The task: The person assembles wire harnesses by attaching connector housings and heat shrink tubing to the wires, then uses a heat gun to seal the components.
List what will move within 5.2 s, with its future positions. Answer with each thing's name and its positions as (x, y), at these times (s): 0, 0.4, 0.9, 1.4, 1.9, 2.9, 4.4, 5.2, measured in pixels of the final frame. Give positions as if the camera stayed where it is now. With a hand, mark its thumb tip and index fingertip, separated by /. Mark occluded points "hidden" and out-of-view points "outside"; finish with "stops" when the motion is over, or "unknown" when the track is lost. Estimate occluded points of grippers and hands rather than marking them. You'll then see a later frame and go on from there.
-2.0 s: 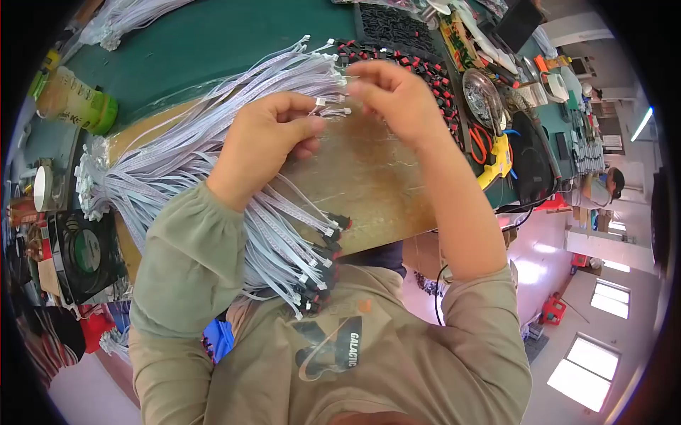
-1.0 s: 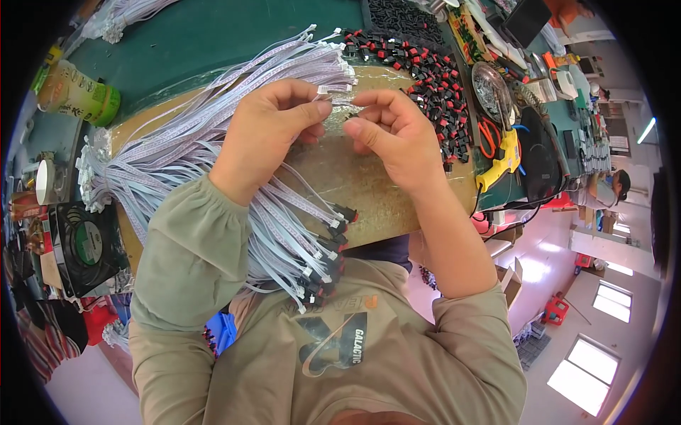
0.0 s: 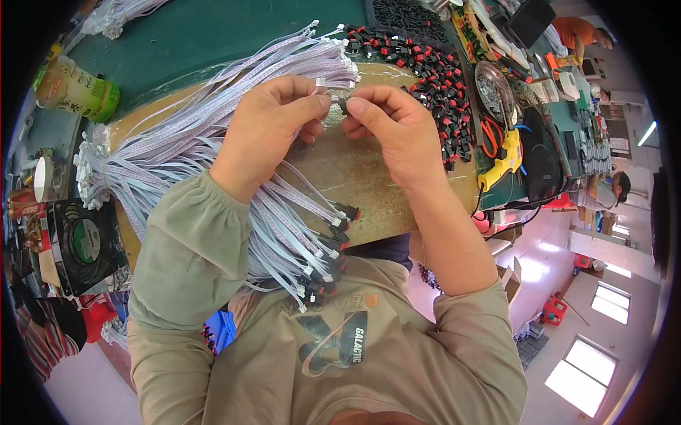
yellow soldering gun: (511, 151) (511, 151) (511, 151) (511, 151) (511, 151) (526, 153) (438, 169) (437, 177)
white ribbon cable: (322, 86) (329, 91) (326, 88) (317, 89) (318, 87) (293, 120) stops
black and red push-button switch: (344, 103) (348, 95) (345, 96) (337, 101) (339, 99) (330, 84) (326, 79) (324, 78)
left hand: (328, 98)/(325, 100) (332, 104)/(330, 102) (330, 98)/(327, 103) (327, 98)/(322, 106) (325, 96)/(321, 104) (311, 87)/(315, 96) (311, 86)/(311, 91) (307, 84)/(311, 90)
right hand: (355, 101)/(350, 100) (362, 91)/(349, 88) (351, 89)/(345, 72) (343, 91)/(335, 73) (347, 89)/(340, 71) (518, 165)/(510, 174) (410, 214)/(414, 181) (406, 220)/(413, 180)

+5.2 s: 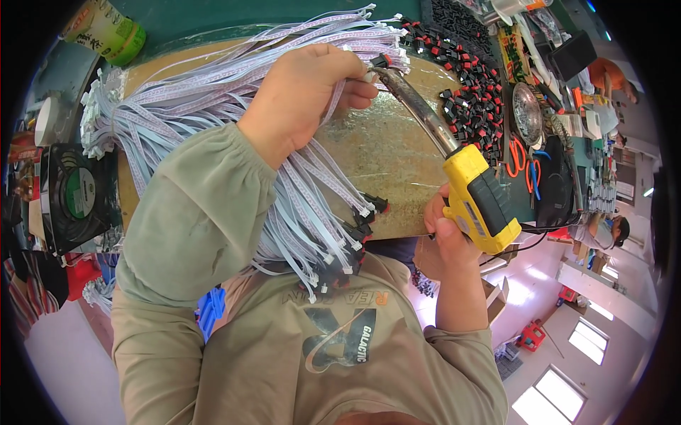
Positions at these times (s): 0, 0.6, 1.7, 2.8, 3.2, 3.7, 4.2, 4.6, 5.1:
yellow soldering gun: (471, 186) (463, 182) (544, 175) (533, 181) stops
white ribbon cable: (337, 95) (339, 94) (329, 91) (392, 100) (384, 95) (373, 94) (391, 95) (386, 96) (391, 101)
black and red push-button switch: (380, 62) (381, 60) (373, 63) (415, 98) (412, 98) (401, 98) (415, 101) (410, 102) (406, 108)
left hand: (361, 63)/(363, 71) (364, 65)/(364, 69) (351, 62)/(354, 70) (386, 105)/(383, 102) (387, 109)/(379, 103) (387, 113)/(381, 105) (385, 107)/(373, 96) (384, 109)/(377, 94) (379, 116)/(376, 104)
right hand: (432, 223)/(443, 184) (423, 215)/(426, 198) (544, 185)/(530, 178) (419, 110)/(413, 89) (419, 110)/(413, 91) (407, 110)/(404, 93) (418, 112)/(417, 94) (411, 114)/(413, 95) (407, 122)/(411, 100)

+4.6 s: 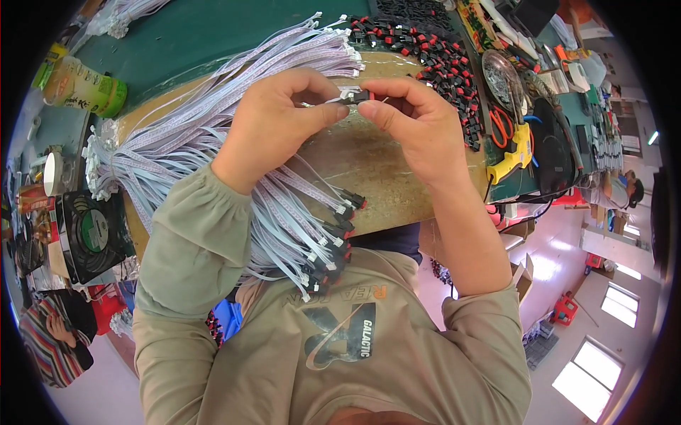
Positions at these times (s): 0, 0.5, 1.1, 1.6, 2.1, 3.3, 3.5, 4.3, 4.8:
white ribbon cable: (337, 98) (345, 100) (328, 161) (323, 183) hidden hidden hidden hidden hidden
black and red push-button switch: (363, 97) (362, 103) (369, 151) (350, 205) hidden hidden hidden hidden hidden
white ribbon cable: hidden hidden hidden hidden (340, 113) hidden hidden (311, 80) (320, 79)
black heat shrink tubing: hidden hidden hidden hidden hidden hidden hidden (333, 73) (349, 72)
left hand: (339, 109)/(333, 97) (338, 117)/(334, 107) (351, 146)/(348, 129) (326, 100)/(333, 94) (330, 125)/(330, 124) (315, 89)/(318, 81) (312, 91)/(319, 80) (313, 90)/(312, 88) (316, 88)/(315, 84)
right hand: (365, 108)/(365, 89) (365, 116)/(366, 94) (370, 165)/(372, 146) (373, 215)/(366, 198) (391, 9)/outside (319, 76)/(317, 64) (304, 87)/(299, 76) (342, 72)/(338, 68) (356, 65)/(357, 42)

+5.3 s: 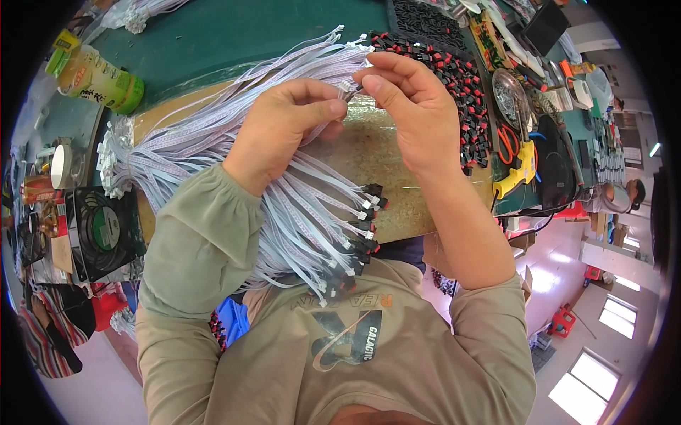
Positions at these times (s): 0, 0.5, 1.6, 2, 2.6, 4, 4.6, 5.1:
white ribbon cable: hidden hidden (351, 107) (359, 128) (344, 113) (340, 101) (345, 105) (339, 105)
black and red push-button switch: hidden hidden hidden hidden (424, 96) (370, 115) (370, 115) (362, 116)
black heat shrink tubing: (359, 87) (354, 87) (354, 114) hidden hidden hidden hidden hidden
right hand: (371, 80)/(371, 57) (365, 83)/(366, 59) (368, 119)/(365, 111) (372, 140)/(371, 131) (419, 100)/(428, 87) (381, 119)/(373, 105) (380, 120)/(370, 103) (374, 124)/(364, 103)

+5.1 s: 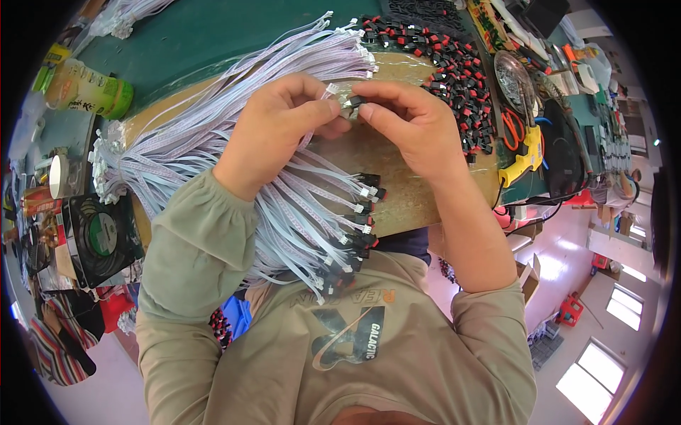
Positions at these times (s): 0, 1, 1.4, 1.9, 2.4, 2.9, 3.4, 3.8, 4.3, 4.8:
yellow soldering gun: (531, 150) (531, 150) (534, 148) (535, 150) (558, 160) (511, 172) (459, 183) (455, 180) (465, 191) (451, 190)
white ribbon cable: (328, 93) (298, 127) (299, 123) (293, 124) (294, 126) (299, 128) stops
black and red push-button switch: (354, 103) (340, 91) (334, 92) (330, 90) (331, 91) (337, 91) (341, 86) stops
left hand: (334, 101)/(332, 103) (321, 92)/(316, 103) (314, 93)/(313, 96) (309, 95)/(309, 100) (312, 93)/(311, 101) (316, 94)/(314, 101) (324, 95)/(320, 101) (323, 96)/(320, 100) (323, 89)/(316, 101) (324, 87)/(316, 98)
right hand: (367, 111)/(356, 90) (538, 154)/(534, 152) (523, 152)/(520, 179) (535, 159)/(525, 175) (534, 169)/(540, 165) (480, 213)/(480, 152) (432, 230)/(437, 186) (426, 227)/(429, 191) (430, 234)/(439, 180) (418, 224)/(421, 199)

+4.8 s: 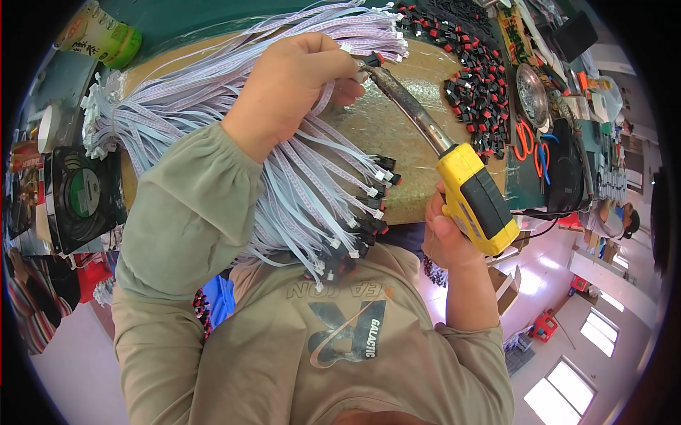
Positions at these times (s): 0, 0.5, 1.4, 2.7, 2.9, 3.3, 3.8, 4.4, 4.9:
yellow soldering gun: (469, 187) (466, 184) (554, 169) (549, 165) stops
white ribbon cable: (326, 96) (327, 95) (313, 95) (378, 70) (376, 69) (366, 61) (358, 63) (369, 73) (365, 130)
black and red push-button switch: (372, 61) (372, 60) (358, 63) (403, 66) (400, 63) (391, 63) (383, 67) (387, 78) (409, 141)
left hand: (356, 60)/(344, 70) (355, 62)/(346, 71) (340, 63)/(331, 70) (376, 83)/(370, 73) (365, 88)/(358, 81) (370, 81)/(364, 80) (370, 83)/(363, 79) (366, 87)/(364, 81) (368, 93)/(365, 73)
right hand: (425, 217)/(431, 193) (424, 213)/(431, 197) (550, 179)/(535, 169) (410, 77)/(404, 67) (409, 74)/(403, 65) (400, 75)/(396, 65) (389, 80)/(385, 70) (391, 90)/(389, 78) (409, 155)/(413, 142)

